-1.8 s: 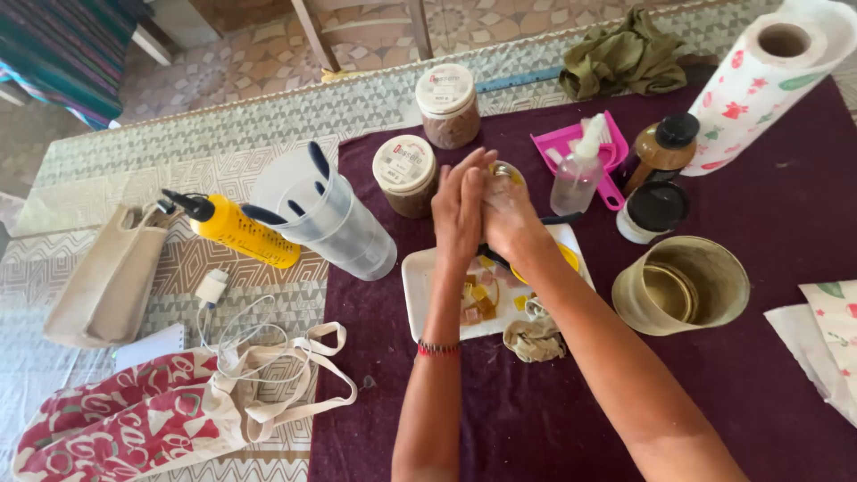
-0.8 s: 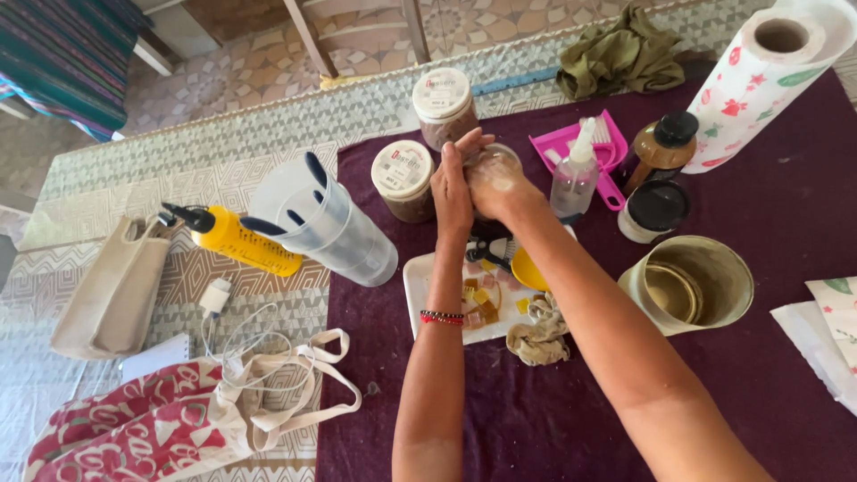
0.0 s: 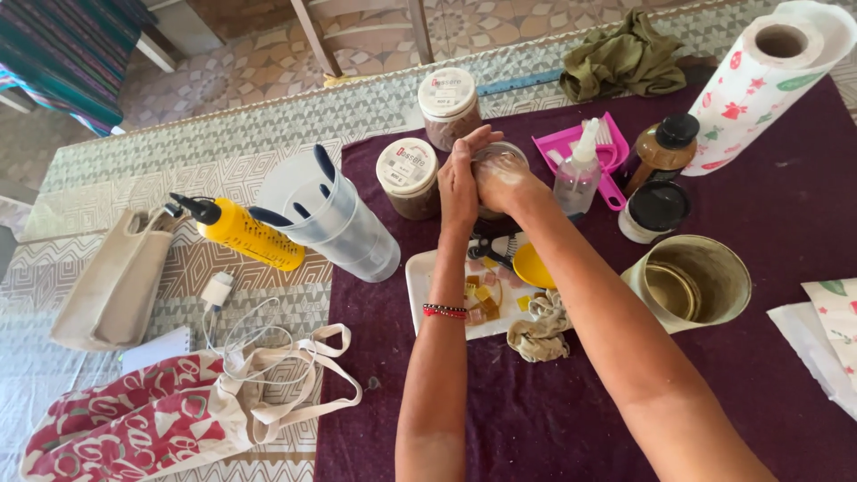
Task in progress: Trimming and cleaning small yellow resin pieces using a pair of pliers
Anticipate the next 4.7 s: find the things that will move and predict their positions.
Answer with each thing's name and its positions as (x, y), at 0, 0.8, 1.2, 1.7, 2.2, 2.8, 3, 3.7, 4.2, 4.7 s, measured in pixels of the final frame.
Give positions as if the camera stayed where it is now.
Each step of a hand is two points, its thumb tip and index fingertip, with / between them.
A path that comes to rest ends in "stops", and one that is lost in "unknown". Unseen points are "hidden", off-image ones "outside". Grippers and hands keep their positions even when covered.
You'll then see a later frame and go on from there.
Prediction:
handful of small yellow resin squares: hidden hidden (508, 110) (509, 210) (520, 209) (524, 209) (524, 217) (521, 229) (513, 238) (493, 265)
left hand: (459, 141)/(492, 127) (449, 124)/(480, 117) (419, 174)/(428, 141) (456, 204)/(489, 172) (427, 219)/(492, 163) (422, 223)/(492, 164) (428, 220)/(494, 166) (438, 220)/(493, 172) (435, 233)/(486, 181) (441, 232)/(472, 190)
right hand: (473, 181)/(476, 172) (460, 158)/(466, 163) (518, 103)/(502, 111) (533, 167)/(522, 178) (568, 165)/(552, 181) (560, 168)/(545, 173) (541, 174)/(534, 163) (598, 157)/(528, 141) (632, 166)/(519, 127) (503, 186)/(492, 155)

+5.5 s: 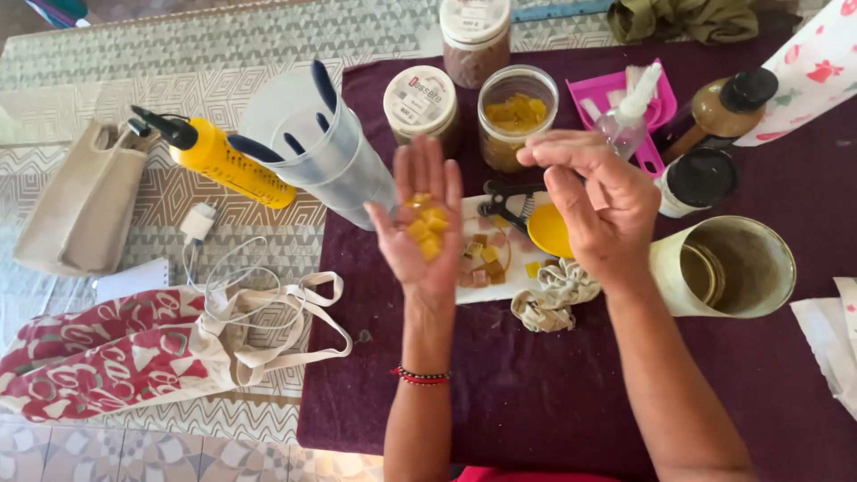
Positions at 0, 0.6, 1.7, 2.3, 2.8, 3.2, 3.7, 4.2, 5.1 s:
handful of small yellow resin squares: (427, 228) (446, 228) (464, 228) (471, 227) (472, 238) (480, 222) (490, 219) (490, 222) (474, 221)
left hand: (356, 200)/(401, 145) (378, 203)/(440, 150) (410, 196)/(463, 148) (394, 206)/(474, 150) (389, 212)/(480, 149) (434, 193)/(472, 159) (435, 192)/(487, 159) (453, 190)/(480, 161) (436, 189)/(458, 164)
right hand: (542, 173)/(533, 153) (451, 269)/(447, 248) (469, 226)/(464, 205) (484, 202)/(480, 204) (463, 239)/(457, 227) (502, 153)/(488, 141) (491, 110)/(498, 108) (487, 125)/(495, 118) (491, 119)/(495, 113)

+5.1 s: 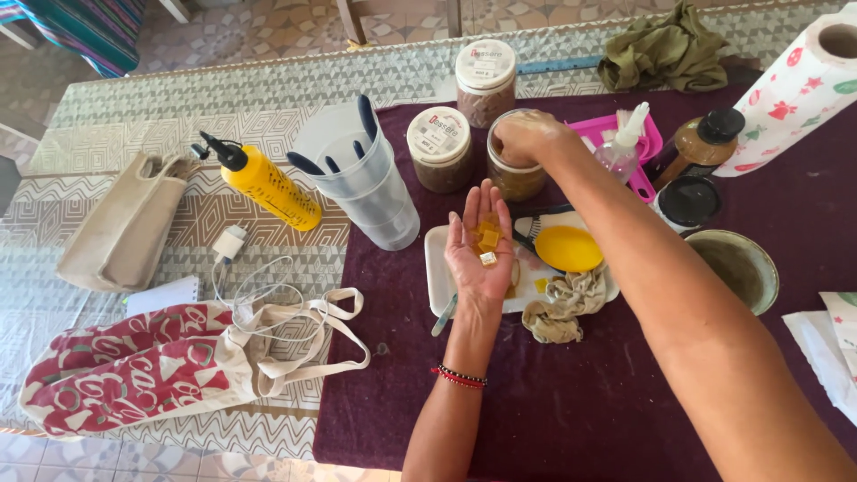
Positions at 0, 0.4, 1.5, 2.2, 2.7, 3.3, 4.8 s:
handful of small yellow resin squares: (487, 241) (487, 240) (482, 240) (495, 235) (505, 237) (503, 241) (500, 248)
left hand: (453, 212)/(473, 190) (453, 211)/(471, 190) (450, 211)/(469, 186) (457, 214)/(476, 188) (458, 219)/(478, 189) (435, 222)/(479, 181) (473, 220)/(488, 189)
right hand: (501, 154)/(503, 149) (504, 140)/(500, 145) (502, 136)/(506, 129) (523, 187)/(516, 185) (533, 195)/(527, 201) (541, 201)/(535, 204) (597, 215)/(523, 153)

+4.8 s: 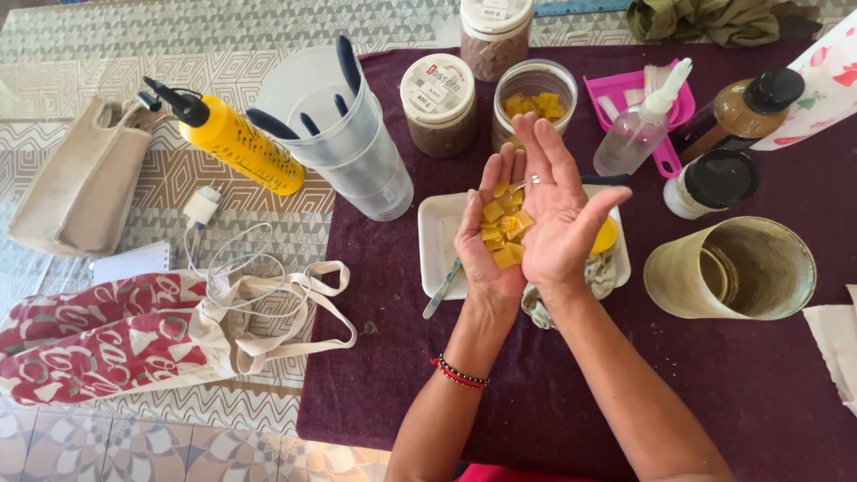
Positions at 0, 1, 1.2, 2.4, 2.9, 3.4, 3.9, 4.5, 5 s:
handful of small yellow resin squares: (503, 228) (498, 225) (493, 225) (489, 225) (487, 221) (473, 219) (481, 220) (486, 218) (495, 219)
small orange-yellow resin piece: hidden hidden hidden hidden (529, 180) (551, 200) (533, 208) (551, 177) (544, 181)
left hand: (475, 194)/(493, 159) (471, 191)/(487, 159) (465, 192)/(482, 158) (467, 192)/(483, 160) (461, 191)/(474, 158) (445, 190)/(455, 157) (458, 191)/(470, 159) (463, 187)/(477, 155) (471, 187)/(486, 151)
right hand: (628, 203)/(542, 121) (558, 174)/(554, 153) (558, 184)/(551, 161) (500, 201)/(493, 194) (534, 181)/(529, 172) (561, 197)/(547, 193) (542, 203)/(528, 199) (557, 177)/(554, 167) (542, 179)/(535, 165)

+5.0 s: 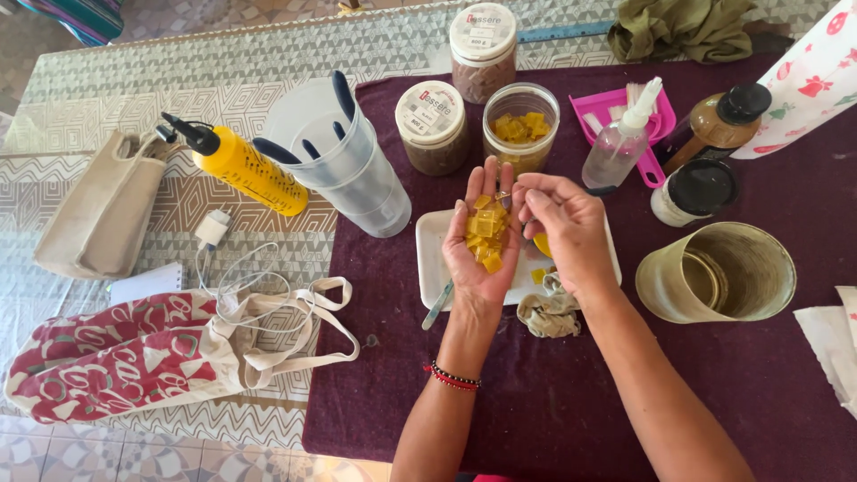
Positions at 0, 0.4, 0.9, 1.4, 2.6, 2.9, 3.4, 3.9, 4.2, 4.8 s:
handful of small yellow resin squares: (487, 232) (489, 231) (482, 234) (457, 228) (479, 232) (485, 232) (474, 232) (464, 228) (470, 228) (480, 226)
small orange-yellow resin piece: (527, 194) (523, 197) (518, 202) (557, 218) (522, 280) stops
left hand: (463, 202)/(477, 168) (467, 202)/(483, 168) (461, 203)/(476, 170) (432, 198)/(442, 165) (460, 203)/(475, 168) (467, 202)/(483, 168) (453, 201)/(468, 167) (444, 201)/(456, 166) (449, 200)/(462, 165) (458, 201)/(473, 166)
right hand: (528, 192)/(522, 179) (531, 189)/(511, 184) (530, 209)/(510, 180) (529, 226)/(522, 208) (492, 245)/(492, 220) (506, 227)/(504, 205) (517, 214)/(518, 201) (519, 246)/(507, 243) (516, 230)/(509, 221) (492, 238)/(502, 225)

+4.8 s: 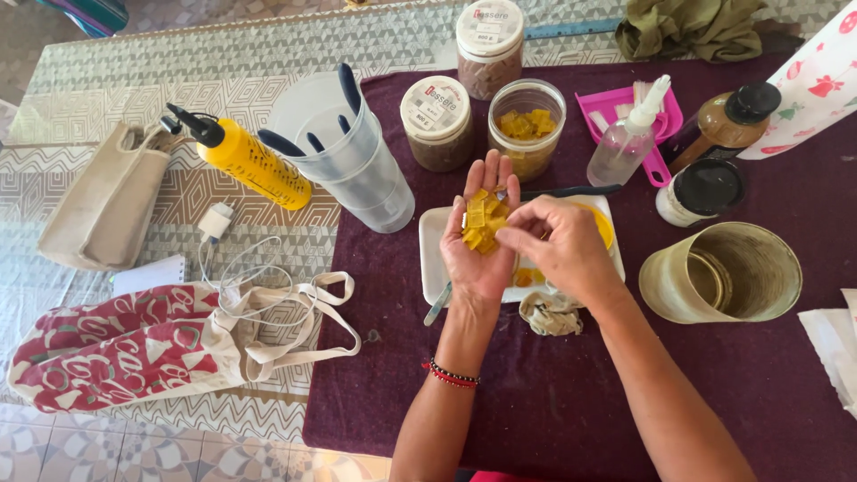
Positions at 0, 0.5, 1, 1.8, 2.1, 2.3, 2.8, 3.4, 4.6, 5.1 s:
handful of small yellow resin squares: (483, 222) (491, 222) (495, 229) (497, 224) (496, 231) (494, 225) (488, 221) (492, 221) (499, 225) (499, 233)
left hand: (462, 197)/(478, 163) (470, 197)/(488, 161) (481, 200)/(502, 166) (476, 199)/(496, 164) (477, 199)/(500, 164) (471, 198)/(493, 164) (466, 199)/(483, 164) (468, 198)/(486, 162) (480, 199)/(500, 164) (488, 201)/(510, 166)
right hand: (496, 234)/(506, 222) (520, 200)/(528, 195) (501, 213)/(507, 192) (518, 199)/(508, 187) (506, 219)/(478, 211) (512, 220)/(490, 222) (523, 219)/(504, 207) (523, 195)/(528, 178) (520, 198)/(517, 192) (505, 213)/(491, 201)

